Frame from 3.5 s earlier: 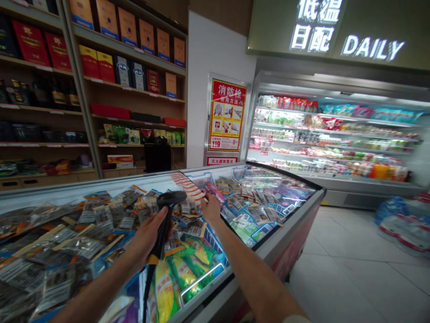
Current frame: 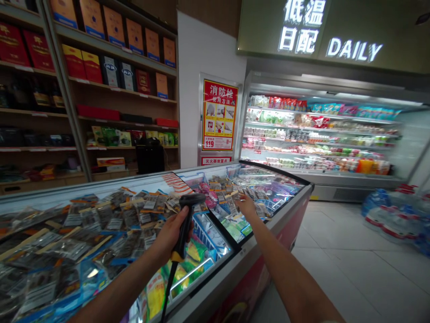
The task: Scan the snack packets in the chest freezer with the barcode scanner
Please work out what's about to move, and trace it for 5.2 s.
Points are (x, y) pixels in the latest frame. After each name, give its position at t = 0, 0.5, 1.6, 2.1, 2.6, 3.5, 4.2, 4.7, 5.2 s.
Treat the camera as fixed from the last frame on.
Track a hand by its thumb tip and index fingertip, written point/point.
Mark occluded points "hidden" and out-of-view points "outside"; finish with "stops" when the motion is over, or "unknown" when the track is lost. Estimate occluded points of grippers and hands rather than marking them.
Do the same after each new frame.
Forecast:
black and yellow barcode scanner: (185, 225) (187, 227) (151, 216) (165, 219) (188, 226) (183, 224) (168, 221) (170, 220) (180, 222)
clear snack packet: (239, 197) (223, 198) hidden hidden hidden hidden hidden hidden hidden
orange-edged snack packet: hidden hidden hidden (249, 203) (245, 198) (212, 202) (190, 209) (187, 209) hidden
left hand: (189, 207)/(193, 222) (191, 208)/(196, 223) (156, 201)/(160, 213) (169, 204)/(173, 215) (194, 209)/(195, 224) (187, 205)/(192, 218) (171, 204)/(177, 215) (173, 204)/(177, 215) (184, 205)/(189, 218)
right hand: (235, 202)/(237, 199) (222, 201)/(224, 196) unknown

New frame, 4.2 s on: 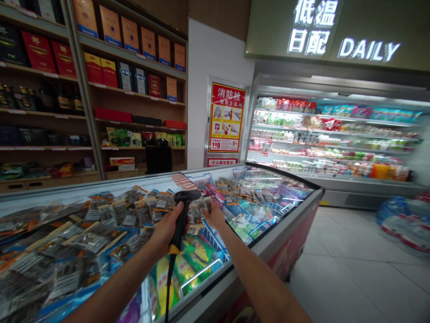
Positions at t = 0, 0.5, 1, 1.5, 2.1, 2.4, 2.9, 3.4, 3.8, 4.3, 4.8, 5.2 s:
black and yellow barcode scanner: (181, 220) (182, 219) (192, 222) (196, 228) (196, 225) (183, 220) (182, 217) (184, 220) (195, 222) stops
orange-edged snack packet: hidden hidden (233, 205) (225, 205) (226, 204) (208, 208) (202, 206) (202, 206) (202, 206) hidden hidden hidden
orange-edged snack packet: hidden hidden hidden hidden hidden hidden hidden (221, 188) (233, 190) (239, 196) (227, 199) (228, 200)
left hand: (183, 203)/(189, 214) (185, 203)/(188, 214) (195, 205)/(200, 218) (199, 208)/(204, 221) (199, 206)/(203, 219) (186, 203)/(190, 216) (185, 201)/(190, 212) (188, 205)/(192, 218) (198, 206)/(202, 220) stops
right hand: (203, 210)/(205, 204) (222, 198)/(224, 196) (233, 209)/(237, 206) (226, 204)/(230, 201) (226, 204)/(229, 201) (213, 207)/(217, 197) (212, 193)/(211, 193) (219, 198)/(218, 195) (229, 206)/(225, 195) (242, 198)/(244, 195) (228, 207)/(225, 200) (228, 207)/(225, 198)

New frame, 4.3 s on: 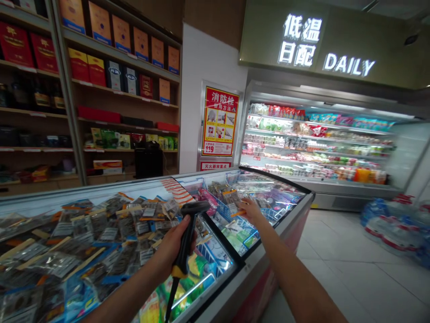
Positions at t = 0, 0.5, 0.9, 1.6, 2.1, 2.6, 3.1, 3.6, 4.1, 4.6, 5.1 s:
black and yellow barcode scanner: (187, 235) (187, 236) (186, 234) (178, 228) (181, 233) (186, 235) (192, 238) (191, 237) (181, 226) (183, 230) (182, 235)
orange-edged snack packet: (233, 204) (221, 207) (221, 208) (196, 236) hidden hidden hidden hidden hidden hidden hidden
orange-edged snack packet: hidden hidden hidden hidden (232, 196) (237, 207) (228, 201) (229, 207) (207, 221) (200, 217) hidden
left hand: (191, 216)/(196, 232) (191, 215)/(197, 228) (190, 215)/(194, 229) (182, 212)/(186, 224) (185, 214)/(189, 227) (191, 218)/(195, 234) (196, 219)/(201, 237) (196, 217)/(200, 231) (183, 210)/(190, 221) (186, 212)/(191, 226) (187, 214)/(192, 233)
right hand: (237, 204)/(239, 201) (222, 215)/(219, 207) (222, 214)/(219, 204) (220, 202)/(222, 195) (236, 204)/(233, 194) (240, 220)/(236, 210) (231, 209)/(231, 204) (224, 213)/(224, 210) (212, 219)/(211, 212) (222, 203)/(223, 199) unknown

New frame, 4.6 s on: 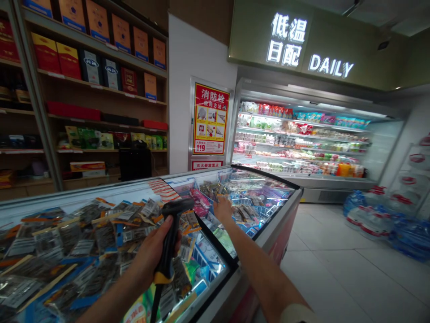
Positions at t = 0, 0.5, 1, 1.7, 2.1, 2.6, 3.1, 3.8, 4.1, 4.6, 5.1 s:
black and yellow barcode scanner: (170, 237) (169, 243) (183, 247) (172, 240) (171, 240) (171, 237) (175, 241) (180, 247) stops
orange-edged snack packet: hidden hidden (222, 203) (211, 208) (212, 208) (187, 221) hidden hidden hidden hidden hidden
left hand: (174, 218)/(179, 233) (174, 220)/(180, 239) (185, 225)/(187, 242) (175, 217)/(179, 235) (177, 217)/(183, 231) (175, 216)/(181, 231) (178, 220)/(185, 236) (186, 223)/(191, 241) (187, 223)/(190, 242) (188, 224)/(193, 240) (185, 222)/(193, 236)

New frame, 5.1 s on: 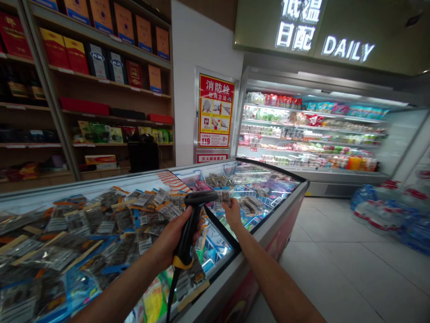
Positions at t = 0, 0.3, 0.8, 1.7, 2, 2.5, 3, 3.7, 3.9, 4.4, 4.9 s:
black and yellow barcode scanner: (190, 226) (188, 225) (187, 224) (187, 226) (187, 224) (191, 225) (182, 220) (191, 227) (199, 233) (192, 229) (193, 229)
small clear snack packet: (224, 197) (224, 196) (224, 197) (228, 197) (228, 196) (229, 196) (204, 211) hidden hidden hidden hidden
blue-edged snack packet: hidden hidden hidden hidden hidden hidden hidden hidden (256, 203) (235, 195) (227, 203)
left hand: (194, 208)/(200, 220) (190, 207)/(198, 215) (189, 206)/(198, 213) (190, 205)/(200, 215) (193, 207)/(198, 219) (196, 210)/(200, 224) (187, 203)/(192, 214) (198, 212)/(200, 227) (208, 215)/(210, 229) (200, 211)/(201, 228) (198, 210)/(200, 226)
right hand: (224, 202)/(225, 200) (224, 202)/(226, 200) (223, 202)/(226, 200) (228, 201)/(231, 200) (228, 201)/(230, 199) (229, 201)/(231, 199) (213, 211)/(212, 203) (256, 198)/(259, 199) (254, 203)/(260, 203) (238, 198)/(239, 193) (233, 201)/(232, 199)

